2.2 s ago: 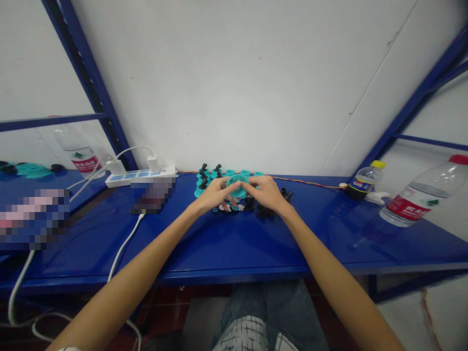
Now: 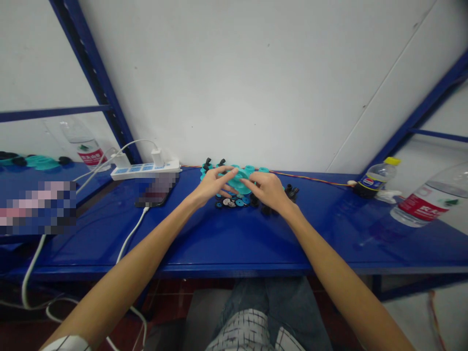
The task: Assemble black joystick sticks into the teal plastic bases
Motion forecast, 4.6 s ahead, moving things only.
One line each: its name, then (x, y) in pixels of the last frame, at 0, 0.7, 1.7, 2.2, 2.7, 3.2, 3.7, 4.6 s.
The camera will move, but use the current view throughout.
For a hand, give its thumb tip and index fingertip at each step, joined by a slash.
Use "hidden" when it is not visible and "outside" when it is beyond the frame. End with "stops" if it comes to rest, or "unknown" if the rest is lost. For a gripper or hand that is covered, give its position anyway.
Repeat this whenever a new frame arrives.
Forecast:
black joystick stick: hidden hidden hidden (222, 165) (231, 160) (238, 170) (231, 170) (234, 172)
left hand: (241, 171)/(240, 172) (227, 184)/(229, 185) (226, 186)/(227, 186) (219, 174)/(221, 172) (222, 173)/(220, 165) (235, 183)/(232, 171) (233, 179)/(228, 166) (233, 183)/(231, 169)
right hand: (242, 180)/(250, 190) (246, 177)/(249, 184) (249, 176)/(252, 183) (221, 168)/(224, 166) (226, 160)/(226, 161) (235, 173)/(233, 170) (231, 166)/(238, 179) (231, 169)/(237, 177)

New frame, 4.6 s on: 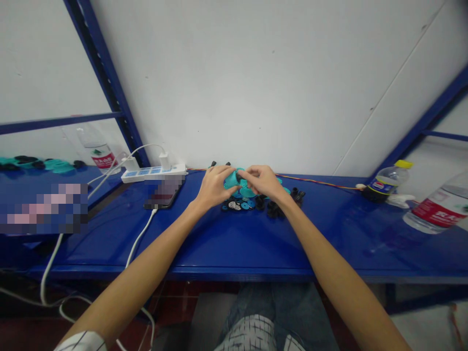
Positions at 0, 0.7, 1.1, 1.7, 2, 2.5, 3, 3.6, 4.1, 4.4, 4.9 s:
right hand: (238, 172)/(243, 180) (238, 176)/(236, 171) (241, 178)/(237, 175) (239, 176)/(240, 173) (241, 181)/(237, 177) (241, 176)/(240, 170) (241, 175)/(242, 173) (240, 179)/(238, 177) (241, 176)/(242, 180) stops

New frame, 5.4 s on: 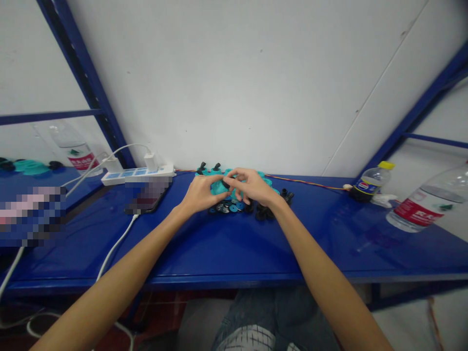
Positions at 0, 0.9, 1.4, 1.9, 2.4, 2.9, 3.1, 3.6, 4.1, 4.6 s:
teal plastic base: (218, 187) (217, 185) (215, 183) (219, 184) (223, 186) (218, 194) (216, 197) (219, 194) (225, 180) (226, 178)
black joystick stick: (227, 183) (235, 181) (247, 215) (248, 217) (248, 217) hidden hidden hidden hidden hidden
left hand: (230, 191)/(228, 181) (228, 190)/(225, 177) (226, 187)/(223, 173) unknown
right hand: (225, 180)/(225, 183) (235, 179)/(235, 178) (248, 219)/(247, 216) (227, 202)/(236, 203) (232, 185)/(237, 197) (225, 194)/(233, 206) (222, 198)/(229, 209) (225, 191)/(233, 204) (230, 184)/(233, 186) (234, 183)/(232, 181)

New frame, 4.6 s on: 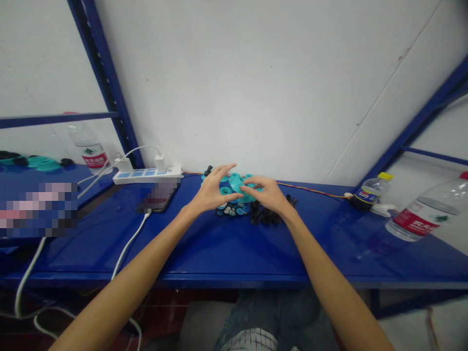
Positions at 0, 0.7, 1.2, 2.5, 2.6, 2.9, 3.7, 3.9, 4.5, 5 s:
teal plastic base: hidden (220, 178) (221, 178) (229, 186) (229, 186) (226, 183) (228, 189) stops
black joystick stick: (223, 171) (223, 171) (224, 169) (237, 181) (237, 180) (237, 180) (238, 187) stops
left hand: (241, 196)/(236, 166) (211, 179)/(213, 175) (211, 180)/(212, 179) (238, 188)/(236, 174) (237, 188)/(237, 174) (233, 186)/(235, 173) (230, 194)/(236, 182) (232, 193)/(235, 182) stops
right hand: (242, 187)/(240, 186) (223, 182)/(221, 178) (223, 172)/(222, 170) (241, 176)/(246, 195) (241, 176)/(245, 193) (242, 175)/(243, 191) (238, 190)/(235, 188) (236, 190)/(231, 185) (233, 192)/(234, 190) (237, 187)/(234, 185)

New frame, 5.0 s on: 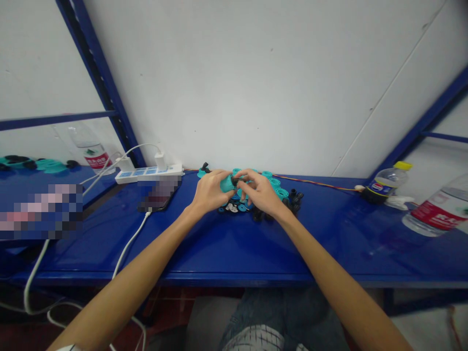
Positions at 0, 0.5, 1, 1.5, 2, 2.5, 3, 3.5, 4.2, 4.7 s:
left hand: (234, 189)/(236, 178) (235, 189)/(235, 176) (233, 191)/(236, 177) (235, 193)/(238, 178) (236, 195)/(238, 179) (241, 198)/(239, 184) (242, 195)/(240, 184) (243, 194)/(235, 185) (240, 194)/(237, 179) (237, 198)/(239, 184)
right hand: (237, 183)/(234, 180) (239, 182)/(239, 184) (238, 186)/(236, 186) (242, 188)/(238, 186) (245, 187)/(237, 180) (242, 188)/(239, 183) (237, 186)/(236, 187) (244, 182)/(238, 184) (243, 179)/(243, 185) (241, 184)/(241, 178)

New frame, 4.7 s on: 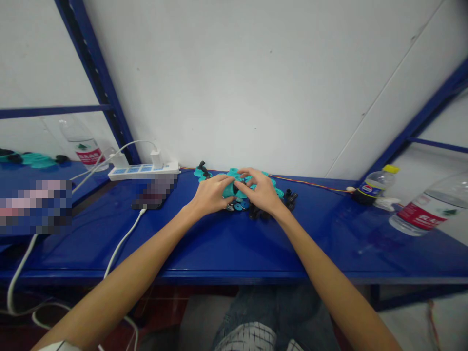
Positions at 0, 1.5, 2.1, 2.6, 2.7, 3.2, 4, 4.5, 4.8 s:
black joystick stick: (236, 186) (237, 187) (245, 178) (294, 177) (292, 181) hidden hidden hidden hidden
left hand: (233, 197)/(235, 183) (238, 198)/(239, 183) (240, 194)/(236, 180) (240, 194)/(236, 181) (240, 194)/(235, 181) (240, 194)/(236, 181) (239, 179)/(235, 191) (239, 191)/(240, 188) (234, 196)/(236, 196)
right hand: (238, 183)/(238, 177) (238, 181)/(242, 184) (245, 174)/(246, 175) (294, 177)/(295, 175) (292, 181)/(293, 179) (292, 185)/(294, 186) (235, 191)/(236, 195) (240, 188)/(244, 198) (238, 192)/(243, 201)

